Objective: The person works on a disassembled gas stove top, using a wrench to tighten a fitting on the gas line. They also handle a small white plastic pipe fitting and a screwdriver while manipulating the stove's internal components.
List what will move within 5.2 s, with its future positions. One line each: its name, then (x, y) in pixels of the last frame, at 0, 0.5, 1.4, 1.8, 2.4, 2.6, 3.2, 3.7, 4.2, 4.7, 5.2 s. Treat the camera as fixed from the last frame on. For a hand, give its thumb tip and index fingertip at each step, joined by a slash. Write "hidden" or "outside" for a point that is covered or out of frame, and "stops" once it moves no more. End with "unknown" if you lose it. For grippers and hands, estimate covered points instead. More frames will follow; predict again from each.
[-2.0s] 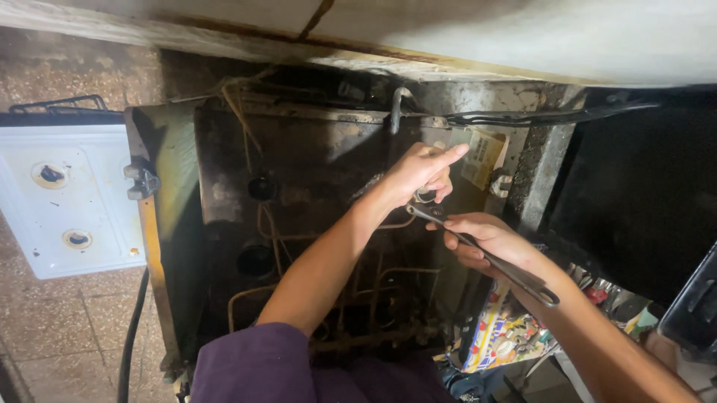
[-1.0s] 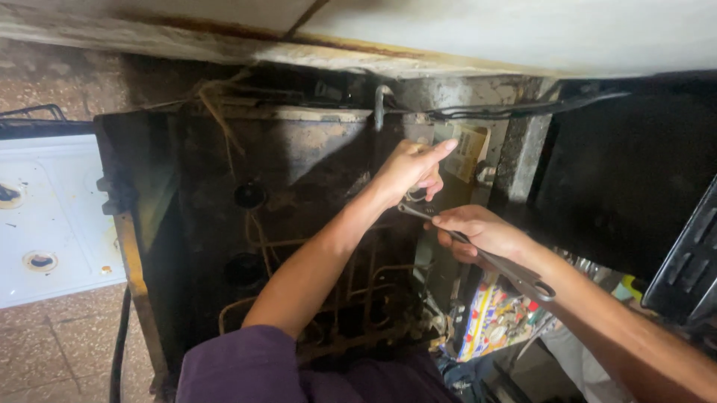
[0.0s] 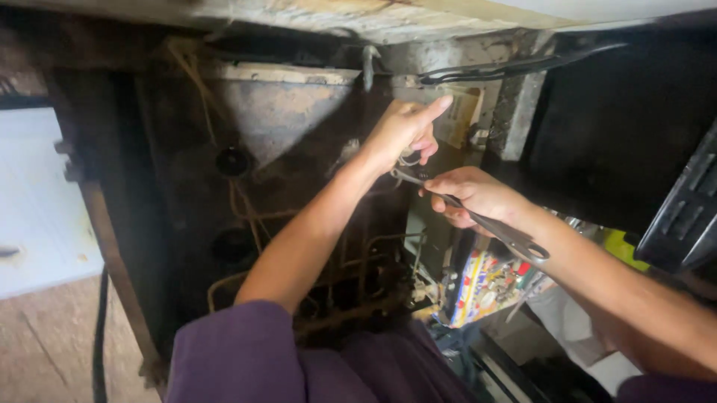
steel adjustable wrench: (468, 214) (479, 220) (520, 324) (544, 244) (564, 273) stops
left hand: (449, 104)/(419, 149) (440, 109)/(426, 153) (340, 261)/(342, 251) (279, 383)/(286, 366) outside (205, 385)/(205, 366) (380, 154)/(358, 133) (383, 138)/(370, 128) (373, 140)/(369, 135) (374, 142)/(369, 137) (362, 143)/(354, 134)
right hand: (422, 185)/(431, 202) (430, 192)/(438, 208) (520, 302)/(511, 312) (531, 245)/(539, 241) (483, 299)/(489, 295) (457, 289)/(463, 279) (454, 278)/(460, 263) (452, 276)/(458, 264) (451, 280)/(454, 267) (450, 279)/(452, 269) (460, 280)/(466, 274)

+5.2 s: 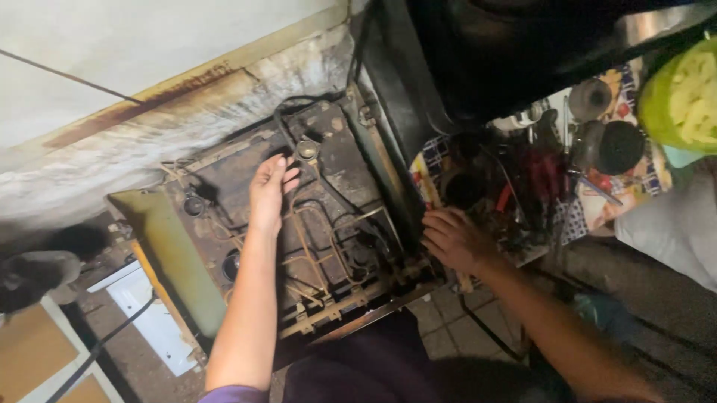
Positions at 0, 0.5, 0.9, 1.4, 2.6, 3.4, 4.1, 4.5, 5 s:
left hand: (281, 161)/(284, 158) (274, 274)/(281, 266) (277, 326)/(285, 319) (431, 295)/(430, 286) (482, 266)/(478, 245) (483, 269)/(477, 250) (482, 274)/(479, 252) (506, 297)/(496, 272) (493, 292)/(490, 291)
right hand: (420, 239)/(426, 232) (423, 246)/(430, 237) (452, 246)/(453, 238) (505, 220)/(508, 217) (514, 222)/(513, 210) (516, 237)/(517, 231) (529, 257)/(527, 246) (507, 260)/(507, 255) (488, 272)/(488, 269)

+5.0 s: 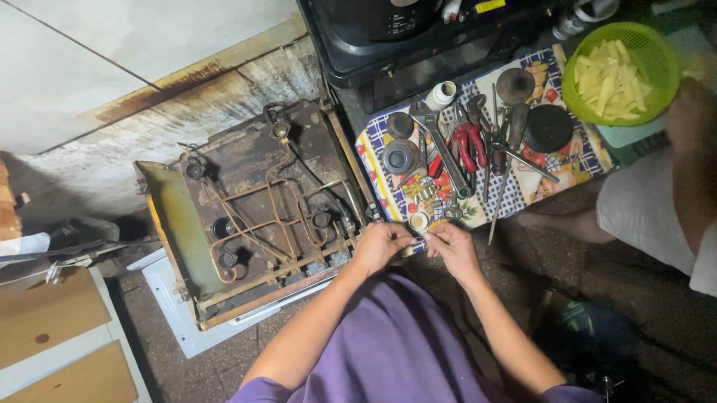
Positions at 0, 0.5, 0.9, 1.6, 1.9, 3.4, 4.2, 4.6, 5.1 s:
small white plastic bottle: (440, 95) (440, 95) (440, 95) (440, 95) (440, 95) hidden (479, 161) (485, 176) (480, 180)
left hand: (414, 241)/(413, 241) (419, 238)/(413, 216) (421, 214)/(416, 193) (428, 202)/(429, 187) (424, 197)/(430, 190) (462, 128)/(467, 115) (421, 184)/(417, 180) (418, 193)/(428, 176) (430, 199)/(436, 195)
right hand: (427, 236)/(427, 234) (441, 225)/(442, 222) (431, 211)/(439, 186) (432, 202)/(434, 196) (452, 138)/(451, 127) (449, 136)/(456, 130) (473, 169)/(492, 149) (479, 184)/(498, 164) (475, 188)/(492, 168)

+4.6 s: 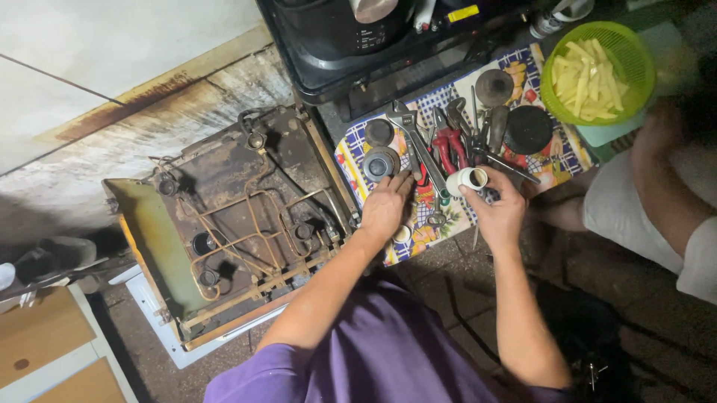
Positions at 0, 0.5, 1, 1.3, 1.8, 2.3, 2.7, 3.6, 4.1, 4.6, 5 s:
small white plastic bottle: (466, 181) (462, 186) (459, 190) (454, 194) (463, 194) (472, 195) (479, 196) (419, 205) stops
white bottle cap: (402, 234) (402, 234) (402, 234) (402, 234) (402, 234) (402, 234) (400, 224) (394, 200) (387, 207) stops
left hand: (400, 200)/(410, 182) (413, 204)/(419, 200) (412, 202)/(415, 202) (414, 202)/(415, 203) (436, 201)/(440, 189) (444, 186)/(448, 186) (401, 231)/(405, 216) (393, 214)/(393, 192) (388, 218)/(386, 196) (390, 218)/(388, 194) (393, 219)/(392, 194)
right hand: (461, 189)/(479, 169) (456, 194)/(473, 173) (453, 199)/(470, 179) (449, 201)/(464, 181) (438, 202)/(447, 183) (432, 200)/(445, 191) (471, 204)/(491, 186) (418, 222)/(433, 198) (416, 240)/(421, 235) (439, 211)/(438, 208) (432, 213)/(435, 201)

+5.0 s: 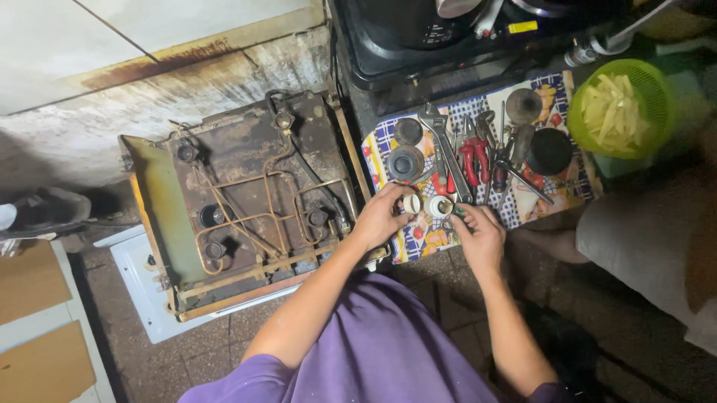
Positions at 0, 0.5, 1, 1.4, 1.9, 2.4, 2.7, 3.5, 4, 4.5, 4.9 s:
small white plastic bottle: (439, 207) (442, 208) (435, 207) (429, 207) (422, 206) hidden hidden hidden hidden hidden hidden
white bottle cap: (411, 204) (434, 204) hidden hidden hidden hidden hidden hidden hidden hidden hidden
left hand: (413, 219)/(415, 194) (433, 222)/(432, 201) (445, 214)/(450, 211) (449, 217)/(449, 197) (360, 225)/(352, 208) (267, 258)/(261, 253) (280, 231)/(272, 223) (301, 140)/(281, 122) (297, 140)/(284, 120) stops
right hand: (451, 218)/(457, 206) (488, 209)/(490, 205) (519, 221)/(522, 222) (492, 193)/(487, 194) (422, 173)/(426, 175) (307, 120)/(305, 118) (293, 115)/(290, 113) (284, 112)/(282, 112) (283, 114)/(283, 114) (289, 116)/(289, 115) (283, 115)/(284, 115)

